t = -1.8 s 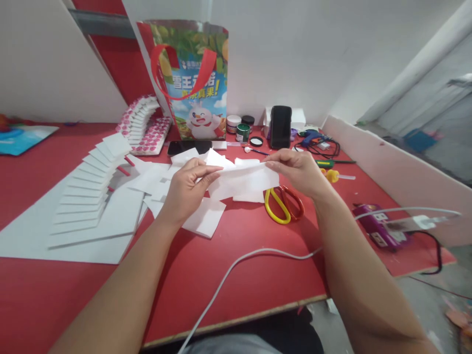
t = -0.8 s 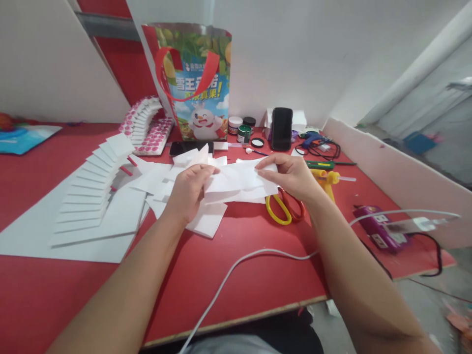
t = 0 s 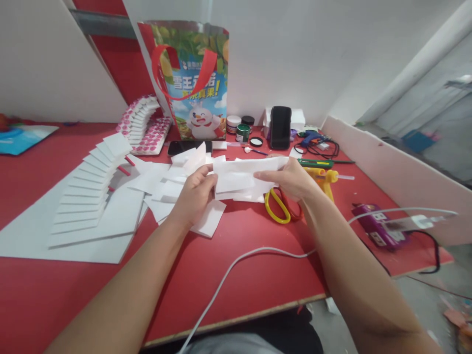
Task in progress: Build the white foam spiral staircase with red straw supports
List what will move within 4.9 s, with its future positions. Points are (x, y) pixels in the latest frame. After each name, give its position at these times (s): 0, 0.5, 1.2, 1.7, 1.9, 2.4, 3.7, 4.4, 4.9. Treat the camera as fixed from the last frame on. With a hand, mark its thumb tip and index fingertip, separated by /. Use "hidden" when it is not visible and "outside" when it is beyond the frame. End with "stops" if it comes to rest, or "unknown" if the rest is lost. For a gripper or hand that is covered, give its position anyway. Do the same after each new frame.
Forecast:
left hand: (225, 174)/(225, 167) (236, 180)/(231, 171) (227, 176)/(227, 172) (220, 172)/(223, 172) (222, 169)/(226, 176) (228, 178)/(223, 179) (217, 172)/(223, 174) (232, 185)/(229, 183) (225, 193)/(227, 190)
right hand: (253, 177)/(258, 171) (245, 181)/(253, 172) (257, 177)/(255, 172) (256, 185)/(252, 173) (253, 185)/(251, 172) (268, 151)/(267, 172) (253, 187)/(251, 177) (255, 187)/(252, 177) (272, 180)/(270, 179)

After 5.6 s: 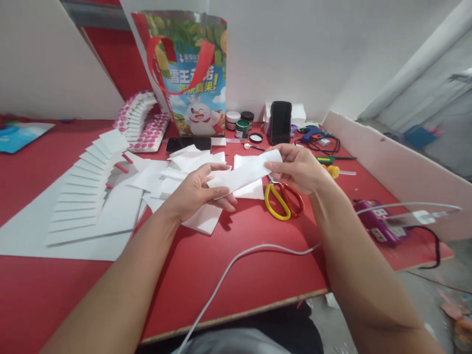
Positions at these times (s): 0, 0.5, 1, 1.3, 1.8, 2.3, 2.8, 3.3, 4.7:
yellow and red handled scissors: (281, 195) (281, 195) (275, 187) (287, 174) (273, 194) (269, 196) (269, 197) (268, 195) (286, 205)
white tissue sheet: (245, 173) (243, 187) (231, 172) (227, 164) (224, 159) (231, 168) (231, 170) (218, 189) (207, 187)
left hand: (234, 190)/(228, 172) (248, 202)/(240, 200) (234, 185)/(231, 188) (233, 178)/(228, 182) (229, 173)/(225, 175) (237, 181)/(232, 183) (237, 182)/(233, 184) (233, 180)/(227, 184) (242, 202)/(248, 199)
right hand: (264, 167)/(268, 159) (253, 172)/(264, 173) (280, 197)/(281, 189) (267, 186)/(274, 181) (261, 207)/(258, 196) (252, 212)/(254, 199) (250, 212)/(254, 200) (246, 205)/(256, 199) (237, 164)/(237, 161)

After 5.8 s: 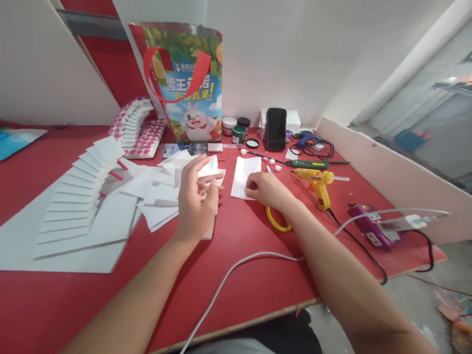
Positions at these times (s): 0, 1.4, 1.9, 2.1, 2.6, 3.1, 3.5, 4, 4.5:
white tissue sheet: (246, 178) (237, 186) (239, 177) (236, 177) (239, 178) (245, 192) (240, 188) (237, 184) (239, 179)
left hand: (216, 181)/(212, 158) (220, 182)/(221, 182) (193, 157)/(225, 170) (225, 180)/(223, 171) (218, 180)/(220, 170) (206, 184)/(213, 183) (223, 186)/(212, 180) (219, 177)/(220, 175) unknown
right hand: (250, 190)/(249, 192) (279, 141)/(262, 143) (255, 163)/(260, 158) (253, 165)/(257, 159) (262, 172)/(259, 163) (271, 171)/(265, 172) (254, 179)/(258, 167) (258, 178)/(258, 170) (261, 172)/(256, 164)

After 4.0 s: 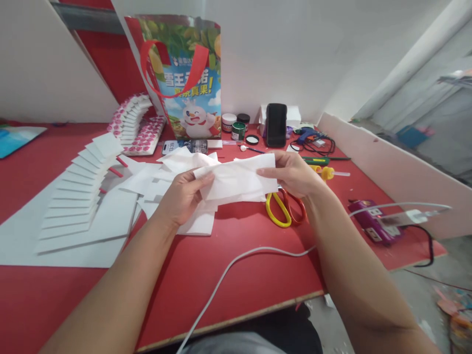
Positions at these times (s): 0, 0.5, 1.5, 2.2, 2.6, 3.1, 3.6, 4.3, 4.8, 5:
yellow and red handled scissors: (282, 204) (282, 204) (282, 204) (282, 204) (282, 204) (278, 198) (274, 198) (263, 200) stops
white tissue sheet: (236, 179) (238, 174) (241, 172) (247, 179) (235, 196) (226, 180) (218, 170) (221, 172) stops
right hand: (257, 173)/(257, 165) (260, 167)/(256, 160) (269, 168)/(268, 161) (258, 172)/(266, 165) (248, 185)/(249, 173) (282, 192)/(281, 184) unknown

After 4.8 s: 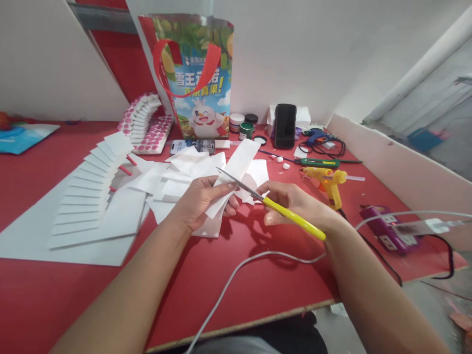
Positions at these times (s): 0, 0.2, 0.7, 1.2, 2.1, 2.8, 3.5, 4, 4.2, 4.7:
yellow and red handled scissors: (274, 206) (273, 205) (278, 197) (288, 199) (296, 214) stops
white tissue sheet: (233, 177) (233, 176) (215, 188) (207, 173) hidden hidden hidden hidden hidden hidden
white tissue sheet: (255, 179) (255, 179) (255, 179) (255, 179) (255, 179) (261, 185) (254, 178) (236, 177) (234, 178) (242, 168)
left hand: (241, 185)/(237, 189) (240, 186)/(235, 191) (227, 170)/(227, 176) (222, 173)/(215, 150) (244, 199)/(250, 168) (229, 188)/(236, 173) (246, 193)/(243, 155) (218, 168)/(215, 166) (218, 168)/(213, 166) (220, 168)/(216, 158)
right hand: (257, 223)/(258, 204) (257, 222)/(259, 204) (257, 201)/(266, 194) (289, 197)/(294, 195) (241, 185)/(236, 181) (278, 180)/(275, 179) (263, 168)/(266, 165) (263, 152)/(254, 154) (254, 172)/(255, 138) (260, 168)/(253, 163)

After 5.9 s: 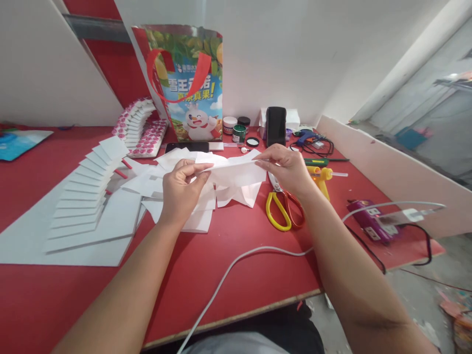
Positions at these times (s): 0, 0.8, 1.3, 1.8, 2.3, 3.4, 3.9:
white tissue sheet: (235, 173) (234, 174) (233, 172) (239, 175) (244, 180) (241, 187) (230, 176)
left hand: (209, 171)/(213, 164) (201, 169)/(210, 161) (219, 175)/(206, 155) (224, 179)/(219, 173) (215, 184)/(223, 180) (241, 196)/(233, 202) (232, 183)/(229, 187)
right hand: (256, 161)/(254, 161) (258, 161)/(256, 162) (250, 173)/(249, 159) (256, 175)/(252, 167) (274, 168)/(268, 169) (268, 167)/(269, 163) (283, 207)/(282, 195)

